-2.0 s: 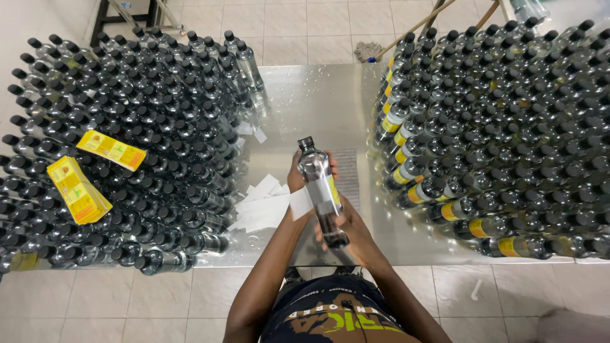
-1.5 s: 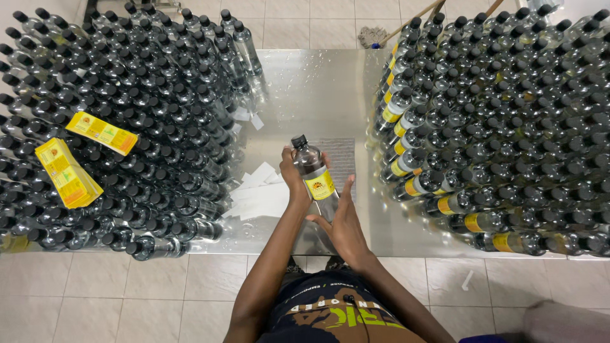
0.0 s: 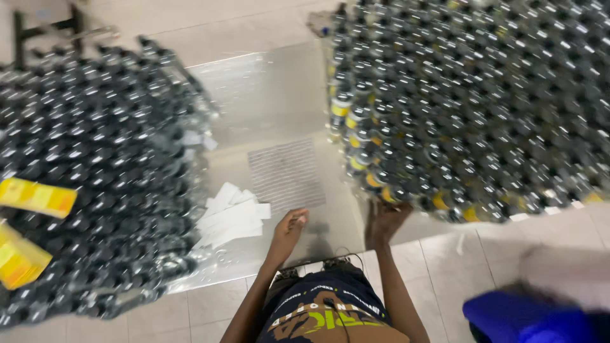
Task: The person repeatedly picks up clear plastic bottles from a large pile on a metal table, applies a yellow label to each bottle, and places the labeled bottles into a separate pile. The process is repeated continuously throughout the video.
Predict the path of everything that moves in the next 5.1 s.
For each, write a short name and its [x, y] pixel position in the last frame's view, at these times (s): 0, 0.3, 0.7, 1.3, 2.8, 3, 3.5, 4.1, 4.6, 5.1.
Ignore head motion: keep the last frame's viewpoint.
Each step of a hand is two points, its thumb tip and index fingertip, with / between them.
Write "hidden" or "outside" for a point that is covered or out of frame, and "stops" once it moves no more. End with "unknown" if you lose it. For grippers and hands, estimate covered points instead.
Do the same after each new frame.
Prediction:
clear plastic bottle with black cap: hidden hidden hidden [180, 194] [280, 179] stops
yellow label with white back: hidden hidden hidden [32, 188] [256, 189] [261, 191] [245, 203] [235, 211] [234, 216] [239, 215]
left hand: [302, 218]/[307, 208] [199, 226]/[202, 215] [70, 215]/[52, 202] [77, 206]/[72, 194] [253, 190]/[245, 180] [257, 192]/[249, 182] [244, 200]/[244, 192] [236, 208]/[237, 200] [236, 214]/[237, 210] [219, 216]/[219, 210]
right hand: [372, 196]/[405, 196] [361, 206]/[395, 207] [206, 207]/[195, 188] [172, 208]/[169, 191] [251, 201]/[251, 176] [254, 203]/[254, 178] [247, 211]/[249, 192] [234, 209]/[234, 203] [236, 208]/[236, 205] [255, 217]/[253, 217]

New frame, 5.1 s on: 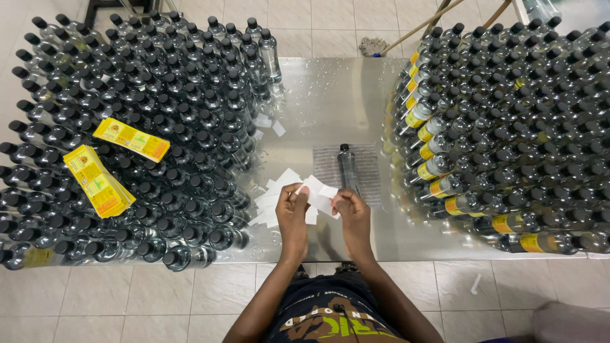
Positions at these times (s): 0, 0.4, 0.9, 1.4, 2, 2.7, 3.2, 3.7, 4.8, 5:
yellow label with white back: [321, 196] [321, 197] [351, 204] [377, 191] [373, 189] [366, 160] [332, 196] [348, 191] [345, 182] [345, 181]
left hand: [304, 193]/[305, 188] [306, 183]/[307, 179] [349, 188]/[341, 173] [386, 200]/[378, 178] [358, 185]/[363, 188] [260, 212]/[247, 215] [321, 193]/[326, 194] [334, 194]/[331, 193] [332, 182]/[328, 184] [332, 181]/[328, 183]
right hand: [336, 201]/[333, 201] [352, 207]/[349, 205] [365, 191]/[363, 188] [387, 189]/[386, 184] [382, 191]/[381, 185] [381, 164]/[378, 159] [350, 213]/[340, 216] [396, 198]/[392, 185] [355, 175]/[358, 179] [355, 173]/[358, 178]

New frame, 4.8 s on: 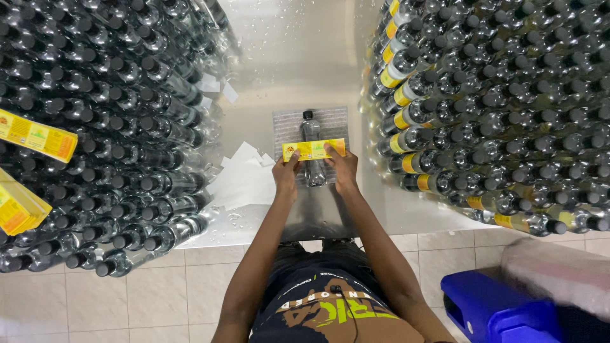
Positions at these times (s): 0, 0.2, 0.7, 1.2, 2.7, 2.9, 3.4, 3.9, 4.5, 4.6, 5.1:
clear plastic bottle with black cap: [312, 150] [312, 150] [312, 150] [312, 150] [302, 154] [289, 175] [301, 212] [292, 173] [314, 175] [318, 181] [301, 179]
yellow label with white back: [314, 150] [314, 149] [314, 149] [315, 149] [304, 155] [292, 176] [311, 217] [315, 197] [320, 177] [327, 181] [303, 178]
left hand: [299, 151]/[296, 152] [299, 150]/[297, 151] [299, 149]/[297, 152] [300, 151]/[297, 153] [247, 161]/[268, 151] [227, 164]/[246, 118] [308, 165]/[309, 165] [302, 143]/[303, 148] [301, 131]/[302, 130] [299, 135]/[311, 129] [274, 122]/[312, 132]
right hand: [324, 143]/[329, 145] [324, 142]/[330, 144] [323, 143]/[329, 146] [323, 143]/[329, 146] [317, 190]/[337, 155] [313, 216]/[318, 173] [332, 180]/[329, 132] [296, 185]/[335, 138] [318, 220]/[330, 173] [319, 227]/[323, 193] [298, 226]/[297, 226]

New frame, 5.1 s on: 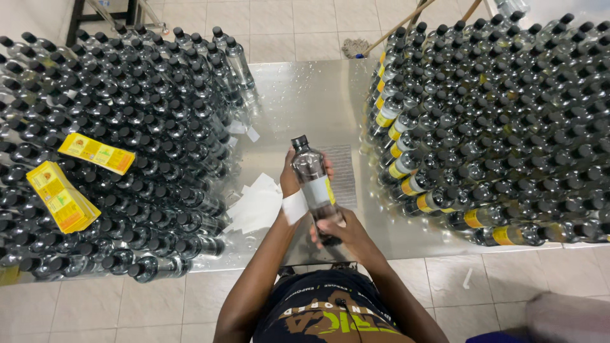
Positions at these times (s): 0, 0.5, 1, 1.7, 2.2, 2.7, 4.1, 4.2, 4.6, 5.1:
clear plastic bottle with black cap: [316, 189] [323, 176] [395, 210] [466, 224] [454, 214] stops
yellow label with white back: [317, 192] [328, 181] [392, 221] [458, 228] [447, 216] stops
yellow label with white back: hidden hidden hidden hidden hidden hidden [267, 172] [277, 170] [312, 176] [319, 181]
left hand: [293, 148]/[324, 154] [292, 143]/[306, 151] [404, 212]/[393, 189] [438, 242]/[434, 225] [319, 217]/[322, 213] [131, 208]/[131, 198] [239, 176]/[233, 170] [254, 176]/[248, 169] [303, 179]/[297, 170] [310, 179]/[307, 171]
right hand: [316, 222]/[314, 227] [324, 208]/[348, 182] [366, 231]/[385, 219] [438, 229]/[464, 232] [441, 226]/[467, 235] [266, 226]/[261, 212] [326, 171]/[340, 161] [332, 164]/[340, 153] [309, 183]/[313, 160] [314, 188]/[317, 167]

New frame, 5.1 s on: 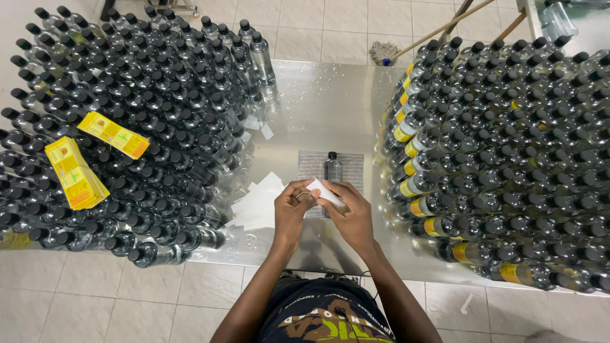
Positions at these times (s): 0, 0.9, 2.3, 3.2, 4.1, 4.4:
yellow label with white back: [324, 193] [322, 192] [312, 198] [326, 197] [325, 191] [348, 177]
left hand: [316, 190]/[314, 182] [314, 198]/[309, 188] [291, 187]/[285, 170] [304, 199]/[311, 186] [246, 192]/[248, 188] [249, 204]/[232, 205]
right hand: [318, 200]/[324, 180] [318, 206]/[326, 182] [354, 218]/[351, 216] [345, 194]/[341, 192] [351, 195]/[349, 191] [362, 180]/[360, 177]

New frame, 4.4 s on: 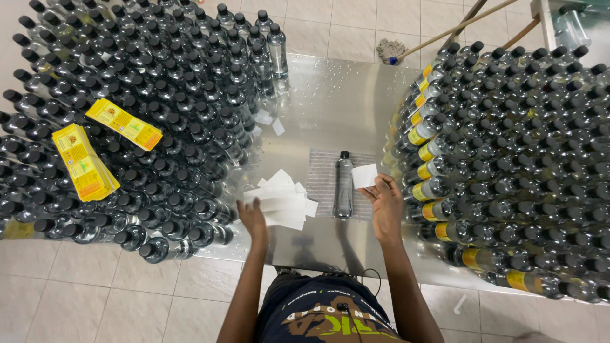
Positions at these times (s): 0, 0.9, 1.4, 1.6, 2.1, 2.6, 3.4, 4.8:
clear plastic bottle with black cap: [344, 185] [344, 185] [344, 185] [344, 185] [344, 185] [344, 185] [344, 185] [349, 222]
yellow label with white back: [364, 176] [336, 185] [343, 196] [342, 187] [343, 184] [343, 183] [341, 185] [355, 230]
left hand: [258, 199]/[240, 198] [328, 183]/[324, 183] [332, 190]/[328, 195] [335, 182]/[331, 189] [336, 179]/[332, 185] [336, 178]/[333, 186] [334, 182]/[330, 186] [355, 174]/[348, 185]
right hand: [378, 180]/[376, 177] [347, 215]/[343, 214] [350, 194]/[353, 198] [347, 185]/[351, 189] [346, 179]/[350, 185] [346, 179]/[351, 185] [343, 182]/[349, 186] [367, 186]/[374, 157]

